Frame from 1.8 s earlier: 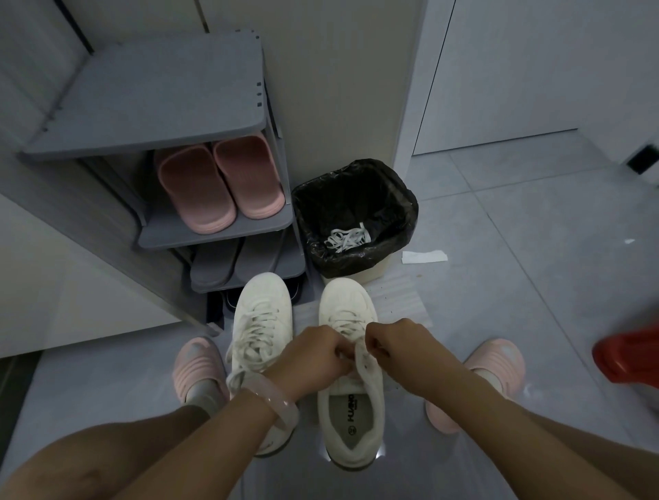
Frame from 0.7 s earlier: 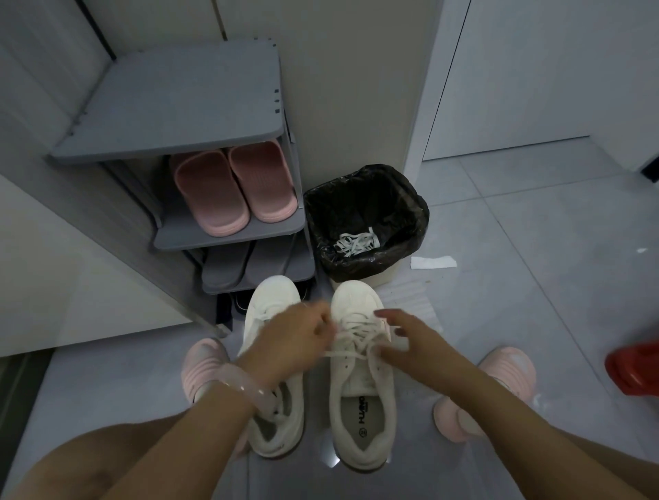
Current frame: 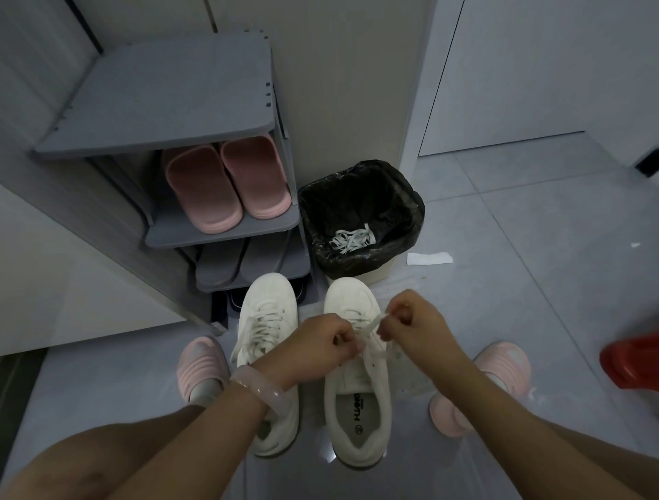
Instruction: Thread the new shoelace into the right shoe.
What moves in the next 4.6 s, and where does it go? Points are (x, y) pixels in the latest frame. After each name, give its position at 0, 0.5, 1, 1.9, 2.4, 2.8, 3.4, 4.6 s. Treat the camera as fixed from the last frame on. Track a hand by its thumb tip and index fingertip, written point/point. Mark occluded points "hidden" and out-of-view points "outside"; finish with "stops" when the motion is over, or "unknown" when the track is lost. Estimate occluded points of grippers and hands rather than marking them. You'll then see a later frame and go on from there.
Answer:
white shoelace: (366, 328) (363, 334) (331, 321) (357, 327) (356, 332) (364, 328) (358, 331) (359, 322)
left hand: (366, 340)/(357, 348) (364, 330)/(353, 348) (308, 245)/(291, 274) (361, 341)/(363, 344) (354, 346)/(348, 359) (365, 324)/(373, 329) (334, 314)/(323, 325) (322, 347)/(330, 351)
right hand: (384, 318)/(385, 315) (404, 312)/(402, 308) (348, 374)/(344, 314) (376, 345)/(372, 331) (351, 374)/(345, 321) (342, 366)/(333, 334) (435, 308)/(447, 306) (398, 299)/(391, 286)

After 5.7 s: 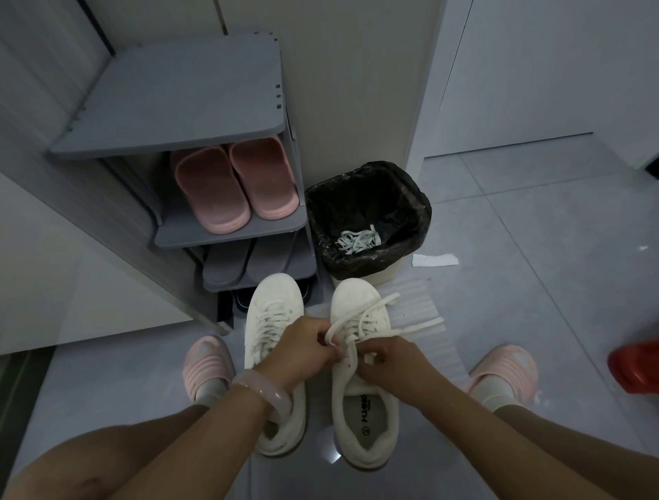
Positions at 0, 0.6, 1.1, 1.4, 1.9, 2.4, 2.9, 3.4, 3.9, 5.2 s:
white shoelace: (364, 324) (362, 324) (363, 323) (365, 322) (361, 323) (358, 325) (384, 325) (356, 323) (367, 327) (361, 326)
left hand: (342, 351)/(342, 347) (335, 349)/(336, 351) (348, 341)/(344, 349) (349, 346)/(357, 341) (348, 347)/(341, 343) (359, 362)/(349, 336) (353, 354)/(343, 326) (352, 348)/(339, 344) (354, 329)/(356, 326) (364, 354)/(343, 342)
right hand: (349, 353)/(340, 344) (347, 352)/(341, 351) (355, 350)/(352, 360) (354, 354)/(341, 355) (349, 350)/(344, 356) (353, 351)/(352, 364) (513, 235)/(521, 240) (364, 328)/(365, 327) (379, 351)/(383, 340) (374, 339)/(383, 356)

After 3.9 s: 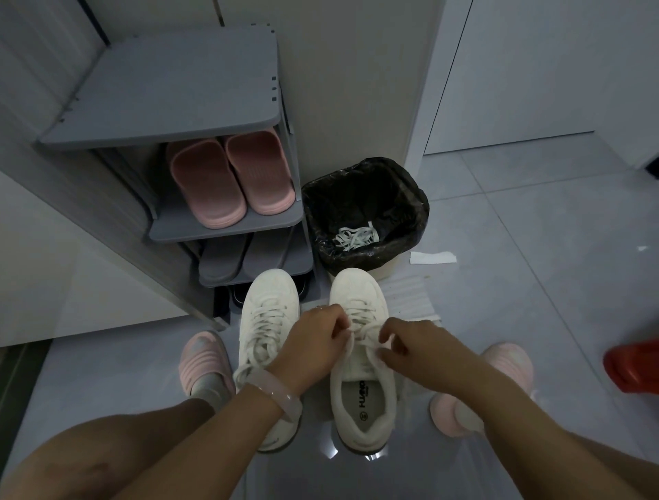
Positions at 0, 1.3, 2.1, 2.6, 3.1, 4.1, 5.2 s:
white shoelace: (362, 324) (356, 323) (400, 330) (417, 323) (403, 337) (363, 326) (365, 323)
left hand: (349, 326)/(351, 323) (358, 351)/(337, 338) (375, 315)/(378, 309) (367, 314)/(365, 311) (371, 325)/(365, 322) (351, 333)/(351, 341) (362, 343)/(364, 352)
right hand: (373, 348)/(378, 337) (369, 336)/(377, 352) (461, 320)/(461, 324) (537, 250)/(531, 282) (470, 303)/(457, 310) (395, 358)/(385, 351) (395, 322)/(384, 320)

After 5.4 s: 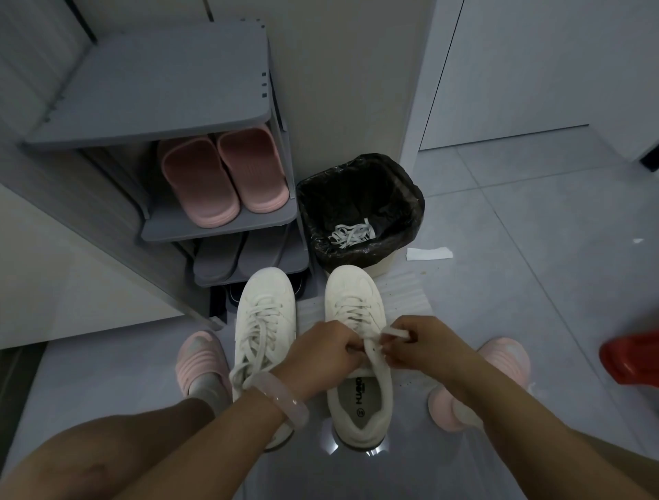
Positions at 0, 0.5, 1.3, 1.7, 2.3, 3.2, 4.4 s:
white shoelace: (362, 324) (363, 324) (362, 326) (362, 326) (355, 315) (341, 328) (356, 322)
left hand: (362, 348)/(372, 349) (363, 351)/(374, 349) (366, 348)/(377, 344) (365, 348)/(375, 345) (361, 334)/(364, 346) (328, 330)/(316, 347) (360, 358)/(362, 356)
right hand: (386, 350)/(381, 348) (375, 336)/(376, 335) (372, 339)/(385, 344) (379, 346)/(387, 355) (357, 357)/(354, 315) (360, 351)/(364, 314) (368, 335)/(363, 346)

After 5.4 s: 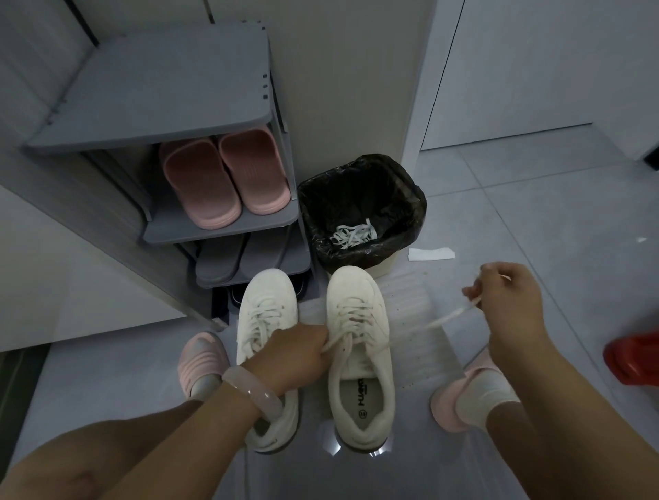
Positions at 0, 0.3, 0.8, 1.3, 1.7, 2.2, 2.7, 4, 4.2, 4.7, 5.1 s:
white shoelace: (364, 332) (348, 314) (369, 313) (362, 316) (358, 317) (357, 316) (355, 320) (364, 338) (361, 345) (357, 331) (355, 332)
left hand: (337, 347)/(327, 352) (356, 311)/(353, 314) (336, 321)/(323, 338) (333, 342)/(336, 346) (338, 337)/(330, 346) (339, 340)/(337, 338) (349, 352)/(341, 334) (350, 353)/(342, 333) (358, 344)/(360, 318) (359, 331)/(349, 335) (349, 328)/(345, 335)
right hand: (483, 265)/(475, 263) (337, 357)/(327, 333) (412, 269)/(396, 261) (406, 295)/(394, 280) (364, 348)/(347, 347) (362, 345)/(342, 339) (352, 336)/(347, 345) (398, 338)/(419, 346) (370, 386)/(372, 405) (355, 338)/(371, 340) (372, 325)/(378, 330)

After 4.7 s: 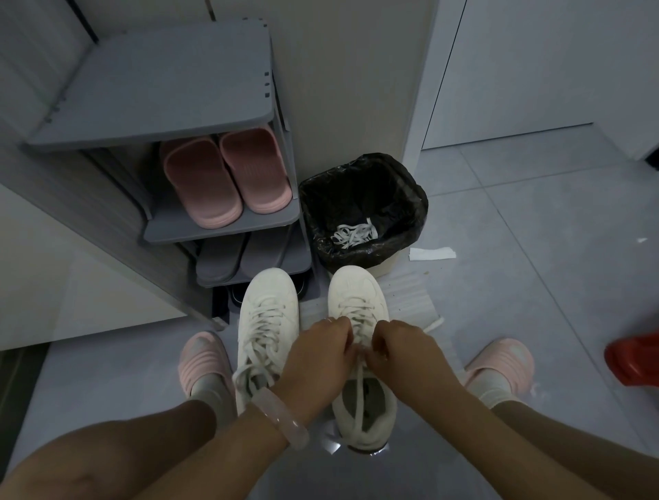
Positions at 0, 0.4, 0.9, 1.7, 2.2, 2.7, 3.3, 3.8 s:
left hand: (361, 331)/(351, 336) (351, 328)/(347, 335) (353, 335)/(349, 338) (352, 328)/(353, 327) (346, 319)/(347, 327) (350, 322)/(352, 324) (350, 322)/(351, 326) (352, 321)/(348, 320)
right hand: (357, 338)/(373, 341) (374, 325)/(380, 330) (384, 389)/(383, 335) (369, 332)/(372, 327) (369, 322)/(376, 330) (370, 319)/(376, 325) (370, 324)/(377, 331) (369, 325)/(372, 324)

